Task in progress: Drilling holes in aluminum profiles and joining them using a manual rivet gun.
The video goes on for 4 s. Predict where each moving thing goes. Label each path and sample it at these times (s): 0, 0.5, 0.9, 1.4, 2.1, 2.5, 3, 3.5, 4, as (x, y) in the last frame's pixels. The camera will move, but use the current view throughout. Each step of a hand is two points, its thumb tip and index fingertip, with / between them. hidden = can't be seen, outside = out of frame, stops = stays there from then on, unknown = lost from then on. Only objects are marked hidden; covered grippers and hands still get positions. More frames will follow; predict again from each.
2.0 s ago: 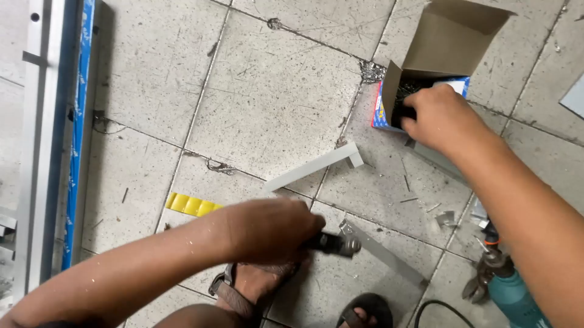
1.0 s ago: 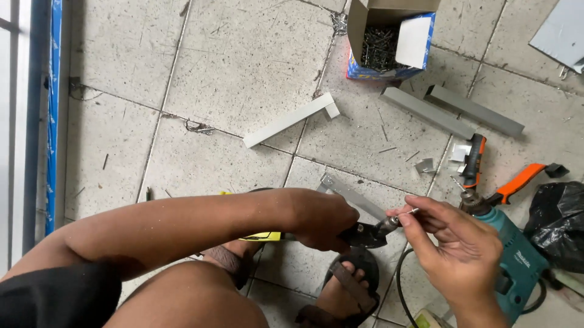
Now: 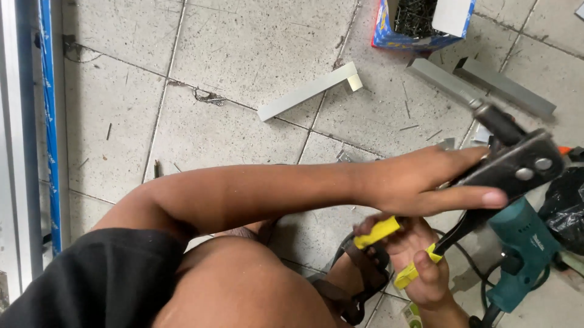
black rivet gun with yellow grips: (479, 196) (383, 217) (385, 217) (384, 214) (380, 211) (381, 207) (379, 228) (379, 221) (374, 219)
grey aluminum profile with end bracket: (351, 159) (382, 189) (381, 188) (378, 187) (375, 193) (372, 192) (387, 203) (391, 208) (392, 211)
left hand: (488, 197)/(490, 190) (339, 168)/(341, 160) (335, 163)/(334, 158) (336, 162)/(333, 158) (335, 165)/(333, 159) (329, 178)/(355, 142) (354, 208)/(362, 201) (356, 211)/(372, 204) (353, 213)/(370, 205)
right hand: (417, 255)/(383, 212) (396, 248)/(375, 260) (397, 248)/(376, 258) (395, 244)/(377, 256) (389, 238)/(382, 251) (380, 233)/(385, 250) (395, 290)/(395, 283) (364, 254)/(378, 256) (366, 247)/(372, 245)

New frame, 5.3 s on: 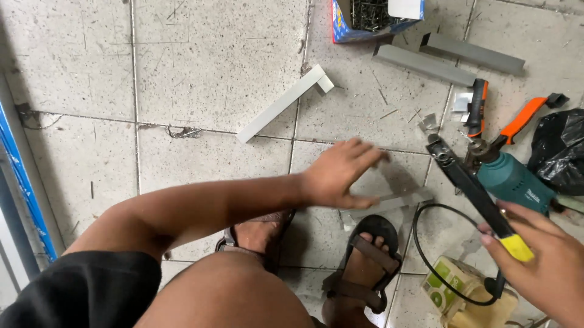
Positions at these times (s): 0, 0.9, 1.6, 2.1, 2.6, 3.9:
black rivet gun with yellow grips: (474, 193) (425, 175) stops
grey aluminum profile with end bracket: (388, 204) (356, 140) (371, 127) (364, 123) (363, 120) (355, 138)
left hand: (378, 198)/(387, 159) (338, 131)/(336, 124) (322, 130)/(326, 124) (328, 130)/(327, 111) (328, 126)/(325, 110) (336, 150)/(329, 120)
right hand: (489, 243)/(487, 230) (348, 138)/(349, 128) (333, 133)/(337, 120) (333, 118)/(338, 111) (335, 116)/(336, 105) (343, 141)/(343, 127)

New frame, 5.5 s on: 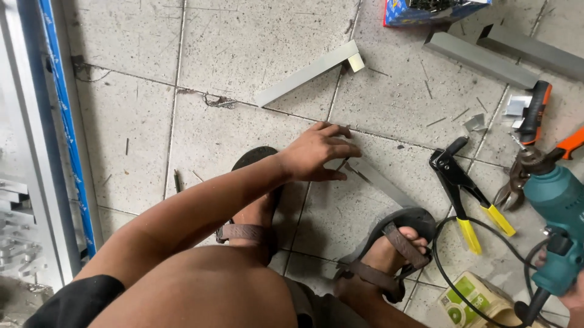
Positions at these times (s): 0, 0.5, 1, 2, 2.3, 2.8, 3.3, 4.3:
teal electric drill: hidden hidden (473, 267) (464, 203) (453, 247) (421, 269) (426, 272) (461, 279)
grey aluminum profile with end bracket: (379, 182) (376, 184) (369, 185) (372, 196) (363, 191) (358, 194) (357, 196) (370, 196)
left hand: (345, 177)/(361, 154) (351, 180)/(358, 163) (352, 180)/(356, 162) (344, 173)/(353, 168) (345, 186)/(354, 170) (344, 185)/(353, 171) (343, 184)/(353, 172) (351, 183)/(348, 175)

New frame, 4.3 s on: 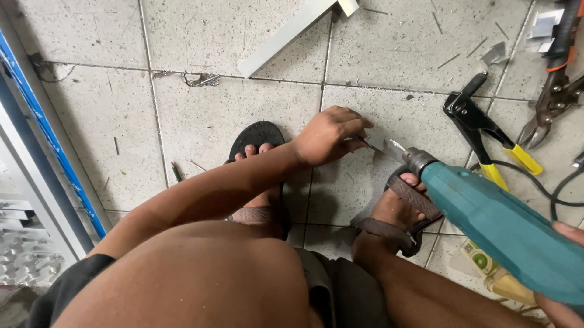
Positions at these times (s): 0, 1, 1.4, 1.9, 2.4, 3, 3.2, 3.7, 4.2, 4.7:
teal electric drill: (502, 228) (478, 223) (478, 221) (476, 219) (482, 220) (483, 218) (485, 219) (482, 219) stops
grey aluminum profile with end bracket: (392, 155) (384, 151) (382, 150) (378, 149) (380, 148) (378, 148) (379, 149) (374, 146) (372, 149) (371, 150)
left hand: (368, 144)/(364, 135) (364, 145)/(360, 134) (362, 144)/(362, 131) (361, 144)/(363, 127) (353, 146)/(365, 123) (364, 145)/(363, 129) (365, 146)/(365, 127) (367, 148)/(366, 128) (361, 148)/(366, 129) (352, 148)/(362, 138)
right hand: (524, 291)/(543, 226) (504, 286)/(520, 212) (528, 239)/(503, 225) (506, 277)/(516, 205) (514, 271)/(528, 209) (534, 210)/(495, 241) (530, 207)/(490, 252) (526, 204)/(489, 254) (517, 251)/(509, 222) (510, 284)/(509, 207)

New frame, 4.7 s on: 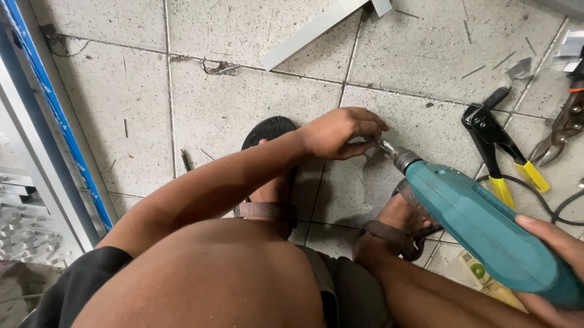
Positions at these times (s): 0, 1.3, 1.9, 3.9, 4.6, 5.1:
teal electric drill: (481, 228) (408, 170) (411, 171) hidden hidden outside
grey aluminum profile with end bracket: (385, 150) (390, 148) (391, 149) (399, 149) (440, 160) (436, 130)
left hand: (366, 147)/(378, 138) (358, 158)/(377, 141) (357, 159)/(376, 142) (366, 155)/(382, 132) (371, 146)/(388, 115) (299, 150)/(312, 88)
right hand: (506, 291)/(514, 217) (488, 285)/(470, 234) (481, 289)/(466, 232) unknown

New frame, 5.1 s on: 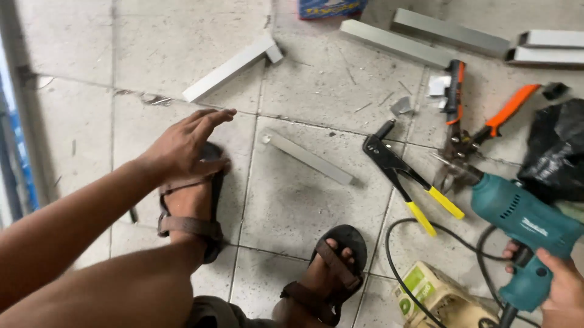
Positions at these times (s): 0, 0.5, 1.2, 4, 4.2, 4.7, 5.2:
black rivet gun with yellow grips: (401, 175) (401, 175) (379, 125) (224, 116) (234, 136) (175, 194) (188, 189)
teal electric drill: (525, 223) (468, 197) (468, 197) (503, 221) (493, 178) (427, 150) (427, 150)
left hand: (225, 166)/(231, 115) (154, 184)/(166, 142) (287, 173)/(320, 109) (235, 139)/(233, 131) (226, 155)/(234, 151) (183, 208)/(151, 175) (191, 197)/(172, 175)

